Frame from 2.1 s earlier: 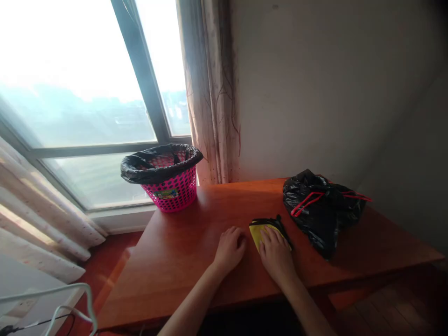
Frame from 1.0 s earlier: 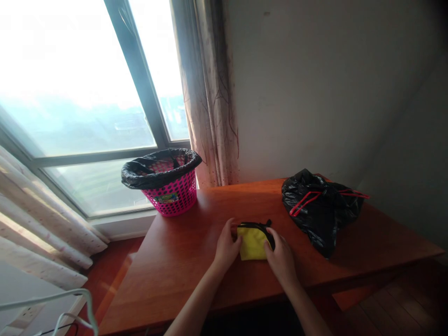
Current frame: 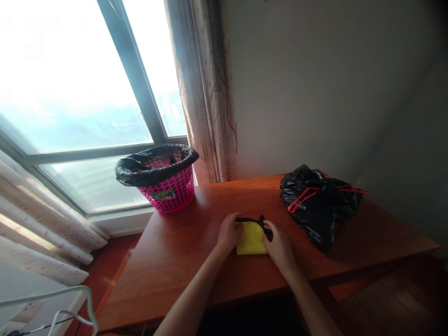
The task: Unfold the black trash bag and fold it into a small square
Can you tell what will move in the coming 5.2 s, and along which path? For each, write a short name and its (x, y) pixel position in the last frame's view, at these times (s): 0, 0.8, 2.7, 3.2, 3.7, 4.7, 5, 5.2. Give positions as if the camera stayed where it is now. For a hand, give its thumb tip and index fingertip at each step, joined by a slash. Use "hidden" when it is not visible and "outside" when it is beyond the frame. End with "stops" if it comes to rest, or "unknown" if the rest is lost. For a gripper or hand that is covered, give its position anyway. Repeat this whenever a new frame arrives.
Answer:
yellow cloth with black trim: (252, 236) (250, 235) (154, 238) stops
black trash bag with red drawstring: (318, 205) (318, 205) (310, 203) (268, 233) (267, 238) stops
left hand: (239, 226)/(243, 216) (261, 239)/(259, 222) (208, 242)/(214, 233) (212, 233)/(223, 220) (258, 199)/(269, 198) (227, 207)/(229, 210) (244, 209)/(249, 200) (255, 216)/(258, 210)
right hand: (265, 233)/(263, 222) (271, 232)/(268, 223) (313, 172)/(312, 172) (268, 200)/(266, 195) (275, 210)/(268, 203) (296, 225)/(289, 225) (290, 212)/(284, 207) (272, 214)/(270, 205)

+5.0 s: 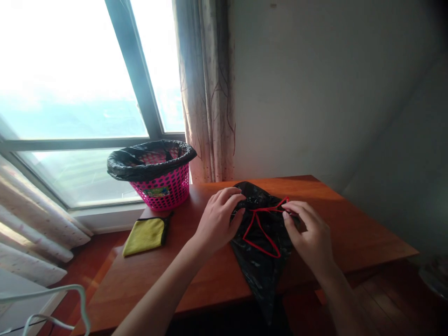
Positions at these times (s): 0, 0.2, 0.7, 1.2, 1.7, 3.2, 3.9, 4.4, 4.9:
left hand: (242, 210)/(247, 201) (252, 218)/(255, 211) (228, 220)/(238, 222) (246, 232)/(247, 231) (230, 232)/(239, 233) (234, 243)/(244, 238) (241, 223)/(238, 227) (235, 223)/(242, 220) (215, 212)/(212, 201)
right hand: (288, 215)/(282, 210) (269, 216)/(267, 208) (280, 222)/(272, 214) (273, 222)/(269, 220) (290, 224)/(280, 214) unknown

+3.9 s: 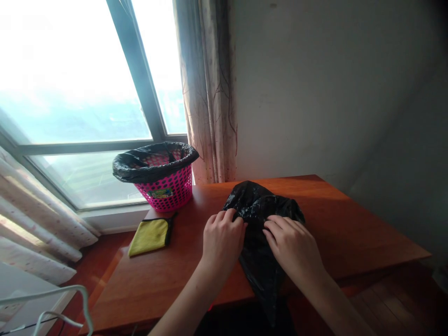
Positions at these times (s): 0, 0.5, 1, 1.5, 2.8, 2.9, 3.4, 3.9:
left hand: (243, 224)/(240, 228) (238, 224)/(244, 221) (217, 212)/(214, 202) (184, 227)/(202, 205) (274, 238)/(265, 214) (275, 240)/(263, 219) (278, 310)/(274, 296) (279, 277)/(277, 252)
right hand: (269, 229)/(264, 228) (277, 223)/(266, 223) (295, 218)/(287, 202) (315, 217)/(307, 194) (262, 201)/(251, 202) (253, 198)/(247, 196) (241, 193)/(241, 187) (260, 211)/(251, 203)

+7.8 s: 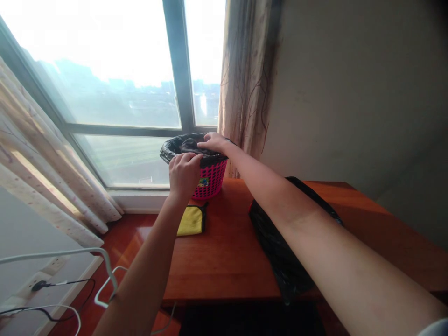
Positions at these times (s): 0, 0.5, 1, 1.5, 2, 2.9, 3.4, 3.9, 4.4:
black trash bag with red drawstring: (290, 238) (290, 238) (290, 238) (290, 238) (296, 233) (285, 218) (271, 217) stops
left hand: (199, 162)/(203, 157) (200, 163)/(204, 156) (204, 165)/(205, 153) (237, 198)/(232, 185) (256, 213)/(254, 208) (257, 212)/(252, 205) (249, 211)/(243, 203) (258, 249)/(254, 250) (252, 248)/(248, 249)
right hand: (201, 141)/(207, 141) (231, 143)/(233, 144) unknown

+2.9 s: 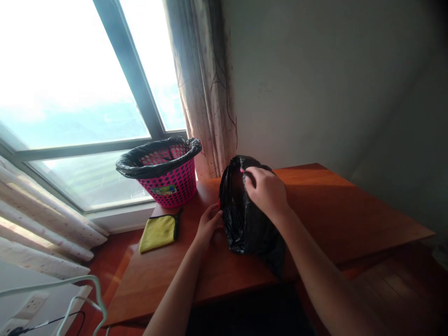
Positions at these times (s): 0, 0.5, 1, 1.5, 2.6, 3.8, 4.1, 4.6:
black trash bag with red drawstring: (251, 213) (239, 214) (239, 212) (238, 214) (248, 215) (250, 217) (248, 210) (252, 188)
left hand: (223, 212)/(222, 205) (218, 212)/(214, 205) (222, 249)/(223, 250) (217, 250)/(217, 251) (205, 246)/(187, 235) (188, 243)/(182, 239) (181, 237)/(180, 234) (190, 210)/(187, 205)
right hand: (249, 179)/(246, 175) (262, 204)/(255, 199) (268, 261)/(265, 253) (284, 252)/(281, 248) (319, 243)/(316, 241) (323, 242)/(320, 237) (328, 229)/(325, 224) (334, 191)/(335, 188)

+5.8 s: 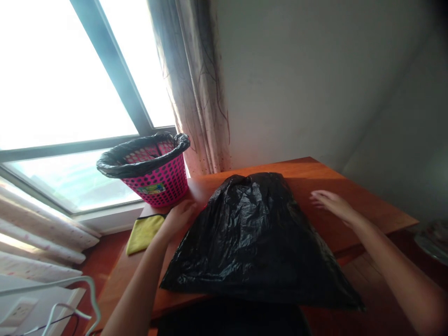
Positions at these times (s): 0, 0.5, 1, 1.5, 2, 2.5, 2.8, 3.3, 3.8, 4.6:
black trash bag with red drawstring: (255, 243) (257, 240) (258, 243) (256, 247) (259, 244) (259, 243) (260, 242) (261, 235) (262, 236) (266, 237)
left hand: (198, 205)/(196, 206) (227, 181)/(228, 184) (213, 186)/(214, 183) (218, 191)/(222, 180) (209, 177)/(212, 177) (214, 180)/(213, 180) (212, 179)/(213, 181) (213, 167)/(211, 170) (216, 170)/(213, 173) (215, 184)/(213, 182)

